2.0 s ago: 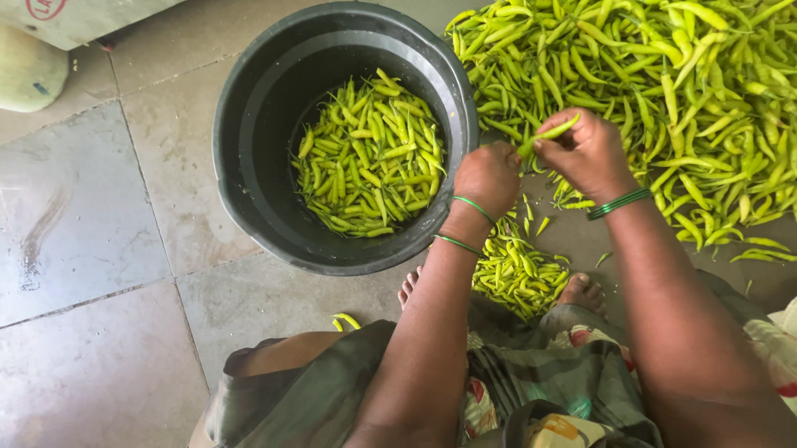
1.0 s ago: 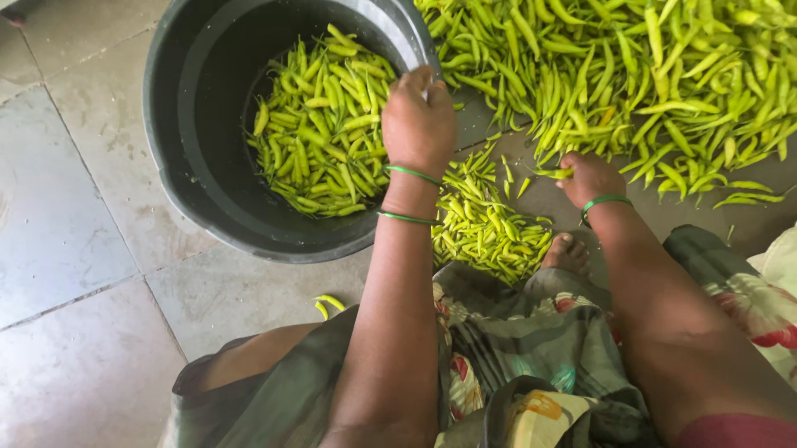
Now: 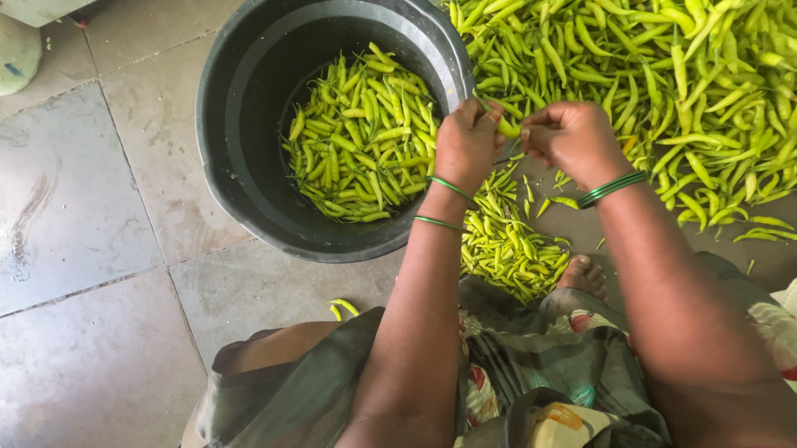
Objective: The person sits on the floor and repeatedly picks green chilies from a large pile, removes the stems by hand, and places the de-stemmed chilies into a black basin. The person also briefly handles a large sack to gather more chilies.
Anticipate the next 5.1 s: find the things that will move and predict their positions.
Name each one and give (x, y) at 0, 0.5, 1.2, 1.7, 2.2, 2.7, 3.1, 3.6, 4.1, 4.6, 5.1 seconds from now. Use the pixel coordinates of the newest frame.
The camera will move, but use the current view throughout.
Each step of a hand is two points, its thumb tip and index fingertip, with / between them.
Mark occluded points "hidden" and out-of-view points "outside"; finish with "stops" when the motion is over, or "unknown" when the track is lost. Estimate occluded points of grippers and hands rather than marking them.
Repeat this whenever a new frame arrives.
green chili: (504, 126) (410, 80) hidden hidden hidden hidden hidden hidden hidden hidden hidden
green chili: hidden hidden (531, 165) (501, 127) hidden hidden hidden hidden hidden hidden hidden
green chili: hidden hidden hidden hidden hidden (569, 167) (565, 136) (560, 131) (449, 85) hidden hidden
green chili: hidden hidden hidden hidden hidden hidden hidden hidden hidden (549, 142) (516, 127)
left hand: (496, 110)/(501, 112) (399, 83)/(386, 71) (527, 134)/(511, 132) (494, 107)/(490, 121) (417, 87)/(380, 60) (473, 92)/(472, 74) (535, 150)/(524, 140) (534, 156)/(527, 159) (439, 104)/(431, 109) (470, 98)/(465, 91) (512, 112)/(511, 110)
right hand: (523, 134)/(522, 132) (545, 152)/(543, 135) (541, 142)/(535, 144) (520, 146)/(515, 141) (499, 167)/(503, 143) (569, 184)/(579, 175) (565, 150)/(560, 135) (568, 126)/(566, 124) (579, 138)/(570, 118) (562, 159)/(565, 150) (538, 137)/(529, 135)

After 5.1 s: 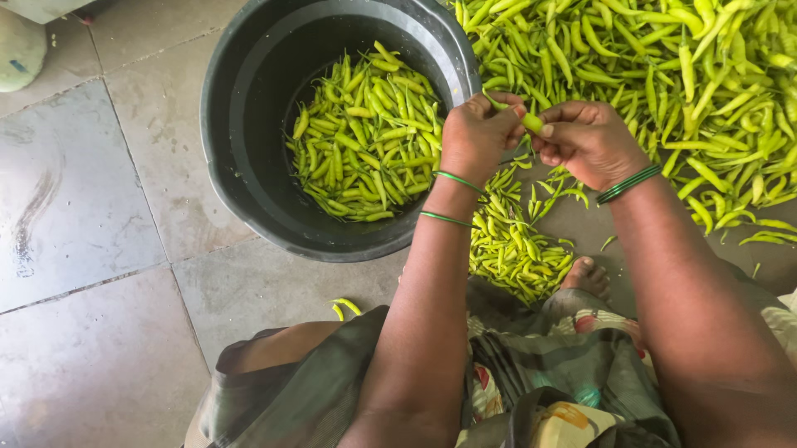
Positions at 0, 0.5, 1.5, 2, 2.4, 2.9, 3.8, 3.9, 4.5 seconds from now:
green chili: hidden hidden hidden (571, 139) (561, 120) (566, 88) hidden hidden hidden
left hand: (522, 102)/(521, 100) (409, 65)/(387, 30) (504, 91)/(498, 77) (539, 138)/(533, 122) (538, 146)/(532, 146) (534, 123)/(530, 129) (446, 77)/(425, 58) (463, 75)/(449, 59) (537, 117)/(533, 118)
right hand: (548, 128)/(539, 127) (563, 142)/(554, 124) (589, 183)/(584, 178) (571, 154)/(567, 142) (564, 125)/(561, 122) (549, 108)/(560, 101) (619, 149)/(616, 142) (619, 176)/(631, 178) (578, 142)/(575, 127)

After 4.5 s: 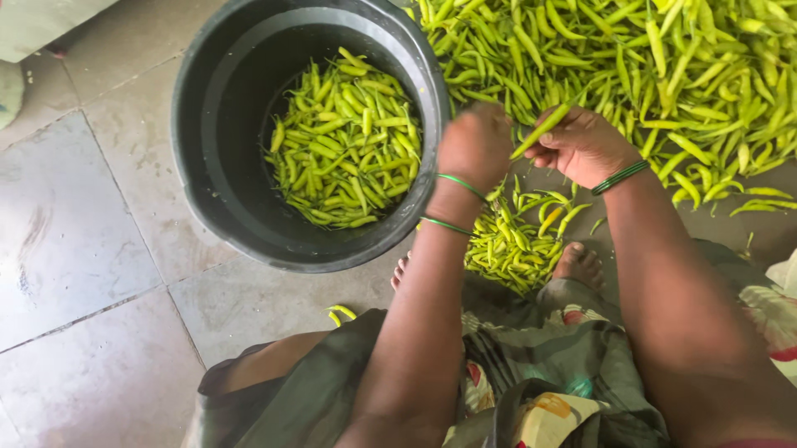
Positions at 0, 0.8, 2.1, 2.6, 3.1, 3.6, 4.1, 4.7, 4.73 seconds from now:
green chili: (542, 129) (449, 136) hidden hidden hidden hidden hidden hidden hidden
yellow-orange chili: (550, 220) (550, 220) (509, 136) (384, 174) stops
green chili: hidden hidden hidden hidden (535, 159) (526, 122) hidden hidden hidden
left hand: (503, 118)/(500, 119) (507, 142)/(499, 142) (502, 184)/(500, 176) (492, 176)/(488, 174) (519, 178)/(517, 170) (514, 153)/(510, 153) (484, 170)/(469, 144) (496, 172)/(482, 163) (496, 172)/(482, 163)
right hand: (548, 138)/(543, 124) (503, 161)/(479, 115) (514, 119)/(514, 119) (558, 180)/(561, 177) (544, 144)/(538, 138) (523, 113)/(528, 110) (573, 153)/(581, 147) (588, 221)/(583, 218) (587, 220)/(582, 218)

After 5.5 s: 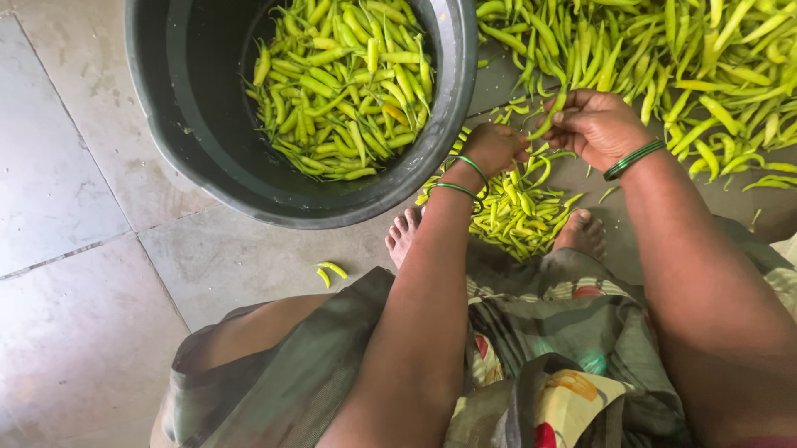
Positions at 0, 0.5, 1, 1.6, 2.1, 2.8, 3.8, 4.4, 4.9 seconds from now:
green chili: (550, 116) (549, 81) hidden hidden hidden hidden hidden hidden hidden
green chili: hidden hidden hidden hidden hidden hidden (519, 138) (518, 101) (490, 57)
left hand: (517, 155)/(519, 154) (525, 117)/(517, 124) (478, 149)/(478, 132) (481, 180)/(485, 173) (503, 132)/(504, 101) (532, 132)/(530, 133) (473, 151)/(473, 149) (508, 129)/(505, 139) (485, 133)/(479, 139)
right hand: (557, 117)/(550, 110) (541, 97)/(542, 91) (597, 32)/(595, 25) (561, 147)/(568, 128) (577, 125)/(573, 115) (560, 102)/(556, 85) (520, 140)/(526, 134) (519, 102)/(518, 88) (512, 81)/(505, 52)

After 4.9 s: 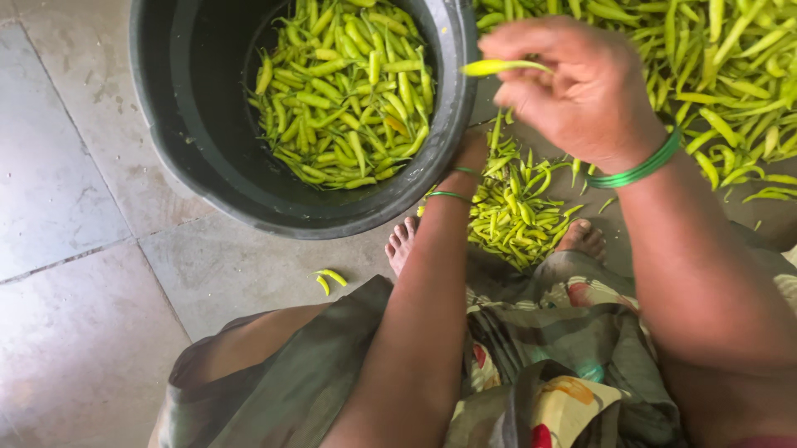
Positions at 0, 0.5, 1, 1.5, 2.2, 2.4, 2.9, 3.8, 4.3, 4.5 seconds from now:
green chili: hidden (576, 135) (529, 129) (505, 115) hidden hidden hidden hidden hidden hidden
green chili: hidden hidden hidden hidden (557, 146) (547, 136) (535, 108) hidden hidden hidden
green chili: hidden hidden hidden hidden hidden hidden hidden hidden (573, 114) (564, 81)
left hand: (486, 138)/(481, 144) (500, 142)/(498, 141) (517, 140)/(512, 144) (500, 125)/(495, 127) (489, 158)/(489, 149) (505, 160)/(501, 159) (515, 141)/(515, 146) (479, 161)/(472, 147) (495, 141)/(491, 132) (521, 111)/(525, 113)
right hand: (518, 90)/(511, 61) (566, 157)/(582, 152) (548, 130)/(540, 125) (510, 116)/(518, 116) (566, 154)/(572, 147) (551, 131)/(553, 118) (527, 120)/(526, 106) (672, 50)/(704, 17) (569, 118)/(570, 107) (556, 105)/(549, 92)

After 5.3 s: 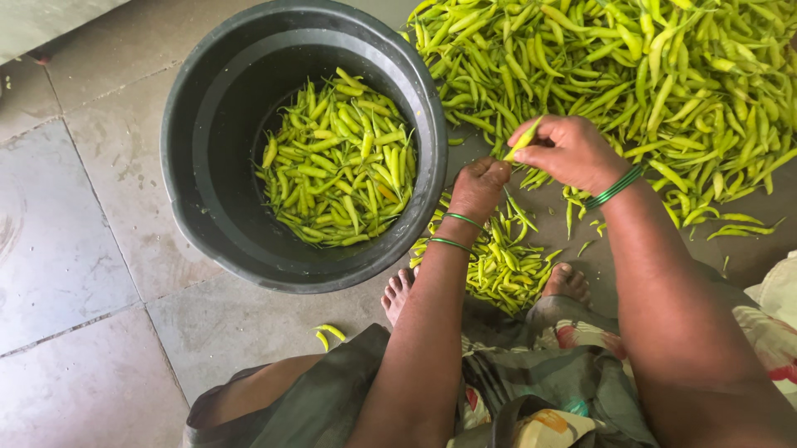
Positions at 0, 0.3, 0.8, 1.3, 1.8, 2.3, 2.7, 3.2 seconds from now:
white printed sack: (776, 289) (776, 289) (776, 289) (776, 289) (776, 289) (776, 289) (792, 319) outside
green chili: (524, 138) (462, 151) hidden hidden hidden hidden hidden hidden
green chili: hidden hidden hidden (531, 158) (468, 150) hidden hidden hidden
left hand: (503, 167)/(505, 175) (480, 188)/(474, 185) (475, 201)/(472, 188) (514, 180)/(520, 179) (497, 168)/(499, 164) (417, 175)/(420, 168) (408, 195)/(423, 136) (373, 193)/(363, 155)
right hand: (515, 153)/(509, 145) (499, 175)/(476, 132) (553, 178)/(546, 166) (538, 141)/(543, 144) (466, 166)/(477, 149) (665, 204)/(658, 170) outside outside

